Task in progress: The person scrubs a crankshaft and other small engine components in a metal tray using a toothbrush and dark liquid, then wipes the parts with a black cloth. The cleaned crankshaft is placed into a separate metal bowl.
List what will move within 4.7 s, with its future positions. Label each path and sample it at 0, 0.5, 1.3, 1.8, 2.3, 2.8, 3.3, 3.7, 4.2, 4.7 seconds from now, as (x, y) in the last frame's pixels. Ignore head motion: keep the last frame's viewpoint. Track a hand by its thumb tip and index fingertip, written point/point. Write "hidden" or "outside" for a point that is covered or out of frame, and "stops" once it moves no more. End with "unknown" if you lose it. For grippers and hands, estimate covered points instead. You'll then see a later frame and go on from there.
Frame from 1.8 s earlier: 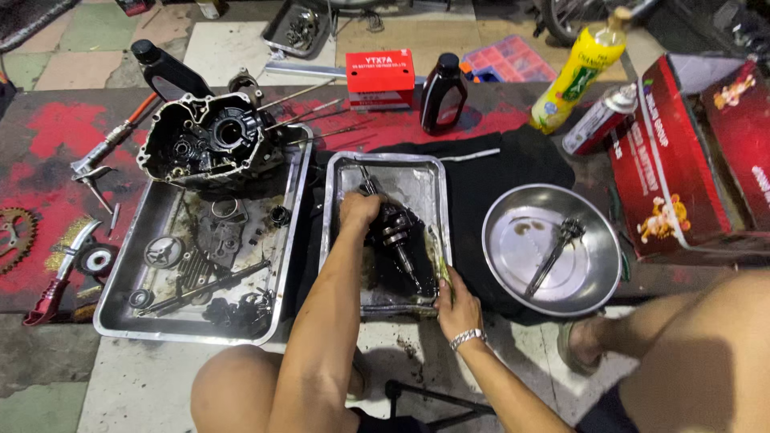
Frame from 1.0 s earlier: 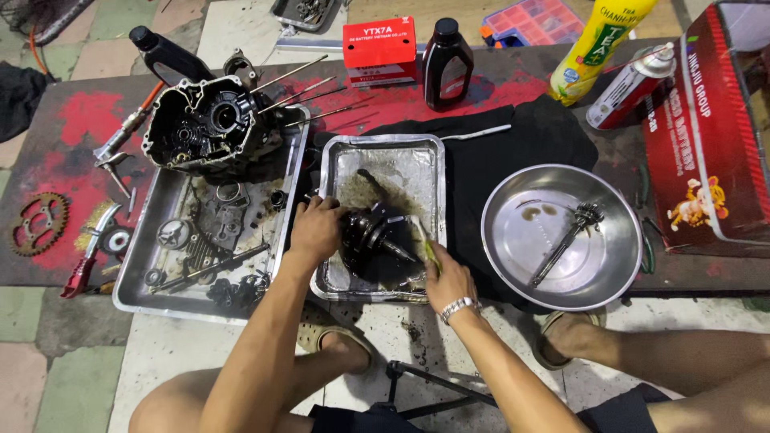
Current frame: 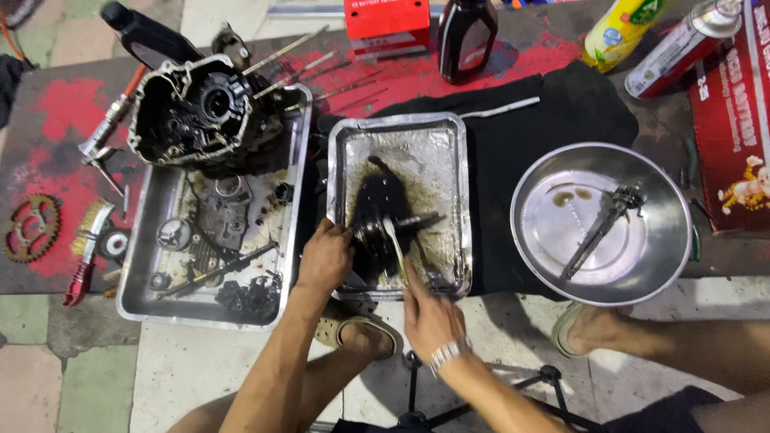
oily black crankshaft with connecting rod: (377, 231) (379, 227) (375, 222) (373, 225) (372, 224) (380, 223) (368, 213) (364, 204) (376, 224) (360, 204)
toothbrush with yellow-green handle: (398, 253) (408, 243) (401, 237) (421, 271) (439, 271) (434, 271) (430, 276) stops
left hand: (352, 248)/(349, 240) (350, 247)/(347, 241) (349, 246)/(343, 239) (348, 247)/(342, 237) (354, 247)/(339, 239) (380, 256)/(360, 218) (379, 243)/(340, 203) (375, 232)/(335, 188) (385, 251)/(350, 202) (351, 212)/(330, 194)
right hand: (410, 293)/(414, 256) (422, 284)/(423, 250) (405, 272)/(408, 236) (429, 308)/(430, 272) (442, 295)/(441, 262) (439, 296)/(438, 263) (437, 303)/(435, 272) (431, 302)/(431, 271) (440, 300)/(439, 273) (434, 301)/(431, 269)

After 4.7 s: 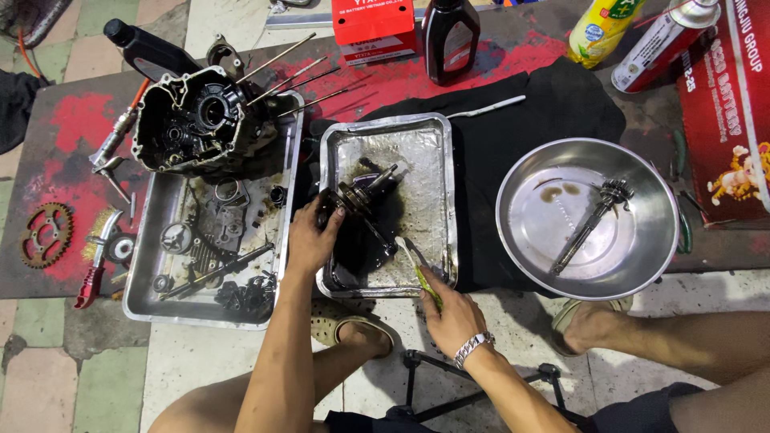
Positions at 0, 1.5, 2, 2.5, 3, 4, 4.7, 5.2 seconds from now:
oily black crankshaft with connecting rod: (351, 202) (357, 210) (370, 224) (372, 225) (369, 222) (370, 217) stops
toothbrush with yellow-green handle: (416, 269) (370, 242) (378, 253) (376, 259) (389, 255) (393, 237) (407, 232) (387, 235)
left hand: (342, 210)/(322, 194) (351, 235)/(331, 204) (368, 248)/(348, 220) (363, 252)/(344, 220) (364, 251)/(344, 221) (361, 246)/(347, 230) (372, 240)/(357, 201) (372, 234)/(358, 195)
right hand: (423, 294)/(421, 263) (385, 279)/(384, 260) (381, 266)/(381, 251) (374, 269)/(369, 243) (418, 294)/(403, 255) (420, 262)/(398, 232) (416, 250)/(416, 231) (404, 262)/(401, 242)

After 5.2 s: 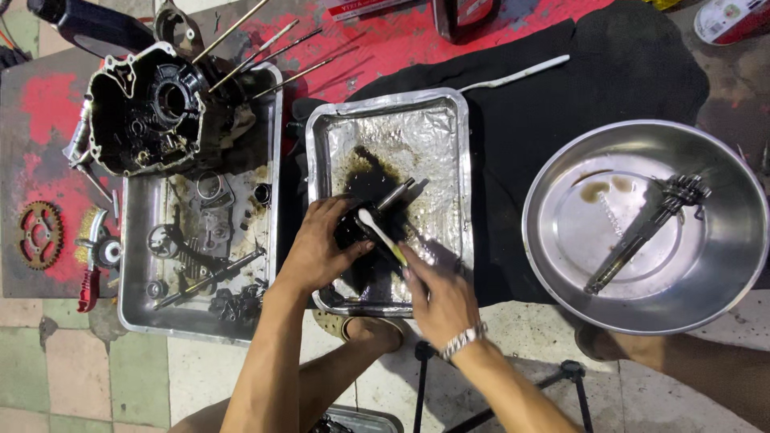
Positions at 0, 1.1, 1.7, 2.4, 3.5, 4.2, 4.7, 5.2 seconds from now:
toothbrush with yellow-green handle: (389, 242) (395, 244) (392, 240) (392, 241) (396, 226) (403, 243) (427, 212) (419, 231)
left hand: (370, 246)/(348, 199) (370, 243)/(349, 193) (370, 247)/(352, 194) (367, 244)/(341, 185) (371, 244)/(351, 191) (370, 248)/(350, 194) (371, 246)/(350, 193) (373, 242)/(351, 187)
right hand: (411, 275)/(406, 247) (418, 273)/(408, 243) (409, 263)/(402, 233) (412, 269)/(404, 237) (414, 252)/(413, 227) (421, 272)/(413, 233) (439, 245)/(433, 212) (433, 257)/(432, 228)

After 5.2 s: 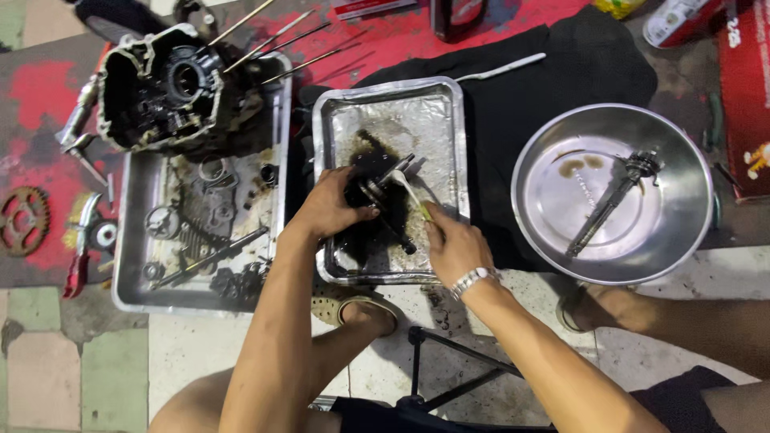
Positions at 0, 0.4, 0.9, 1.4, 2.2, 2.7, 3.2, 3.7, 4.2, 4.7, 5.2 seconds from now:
toothbrush with yellow-green handle: (417, 202) (429, 237) (421, 226) (381, 257) (378, 268) (376, 259) (422, 251) (425, 241) (379, 231) (388, 260) (397, 243)
left hand: (373, 216)/(355, 166) (304, 233)/(301, 223) (333, 254)/(319, 252) (349, 252)/(337, 256) (349, 264)/(333, 253) (354, 260)/(335, 256) (366, 248)/(346, 245) (362, 240)/(377, 245) (359, 238)/(357, 248) (361, 255)/(355, 257) (369, 259)/(361, 263)
right hand: (429, 224)/(428, 201) (439, 255)/(434, 231) (434, 251)/(431, 223) (398, 276)/(384, 249) (401, 289)/(388, 265) (396, 279)/(385, 252) (435, 271)/(428, 244) (440, 261)/(437, 235) (392, 242)/(375, 215) (409, 278)/(395, 255) (425, 265)/(411, 238)

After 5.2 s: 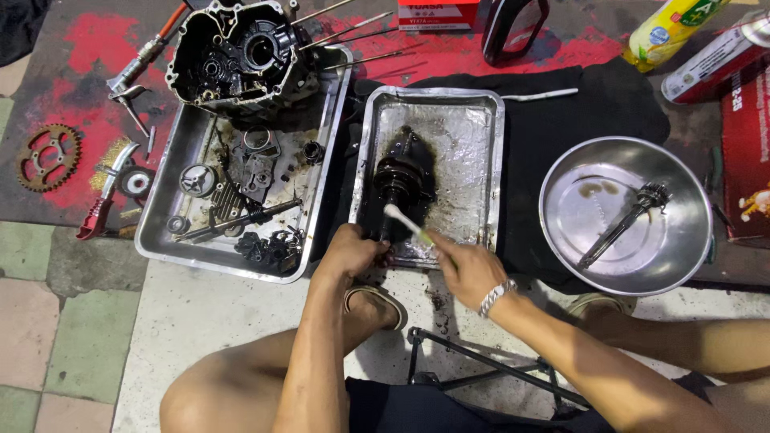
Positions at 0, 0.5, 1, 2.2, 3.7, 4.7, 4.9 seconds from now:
oily black crankshaft with connecting rod: (396, 180) (400, 180) (407, 174) (384, 175) (390, 172) (391, 162) (393, 139)
toothbrush with yellow-green handle: (417, 231) (412, 241) (418, 239) (409, 218) (401, 231) (445, 229) (451, 229)
left hand: (386, 243)/(375, 247) (379, 244)/(373, 241) (382, 238)/(373, 235) (371, 215)/(378, 232) (372, 235)/(373, 234) (370, 191)/(347, 204) (379, 123)/(355, 138)
right hand: (440, 254)/(430, 229) (441, 263)/(424, 236) (444, 262)/(429, 234) (430, 236)/(414, 217) (426, 251)/(411, 227) (460, 251)/(455, 227) (464, 250)/(461, 226)

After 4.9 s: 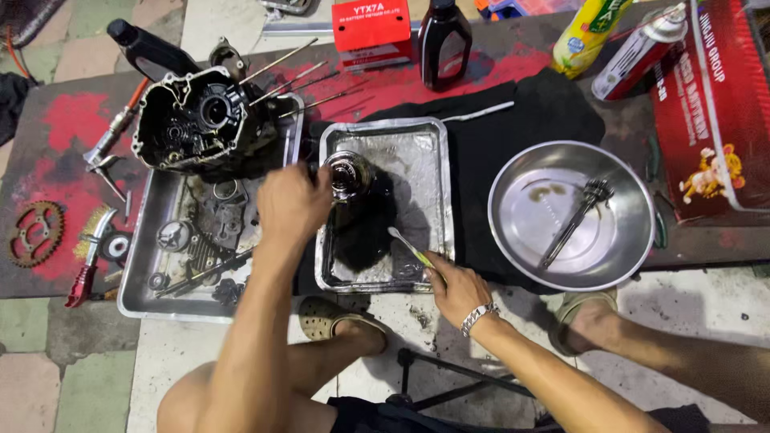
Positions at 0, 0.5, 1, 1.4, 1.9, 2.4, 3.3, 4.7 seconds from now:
oily black crankshaft with connecting rod: (344, 180) (352, 192) (351, 190) (352, 193) (355, 196) (360, 187) (352, 173) (340, 160)
toothbrush with yellow-green handle: (417, 254) (424, 245) (396, 229) (377, 222) stops
left hand: (327, 169)/(309, 185) (351, 161)/(320, 176) (341, 151)/(316, 164) (333, 149)/(317, 151) (345, 159)/(329, 157) (348, 148)/(334, 151) (338, 145)/(323, 139) (302, 138)/(291, 134)
right hand: (432, 273)/(427, 249) (433, 265)/(435, 246) (405, 249)/(415, 227) (377, 261)/(376, 273) (395, 199)/(396, 214) (398, 183)/(402, 197) (396, 152)/(398, 169) (410, 162)/(417, 176)

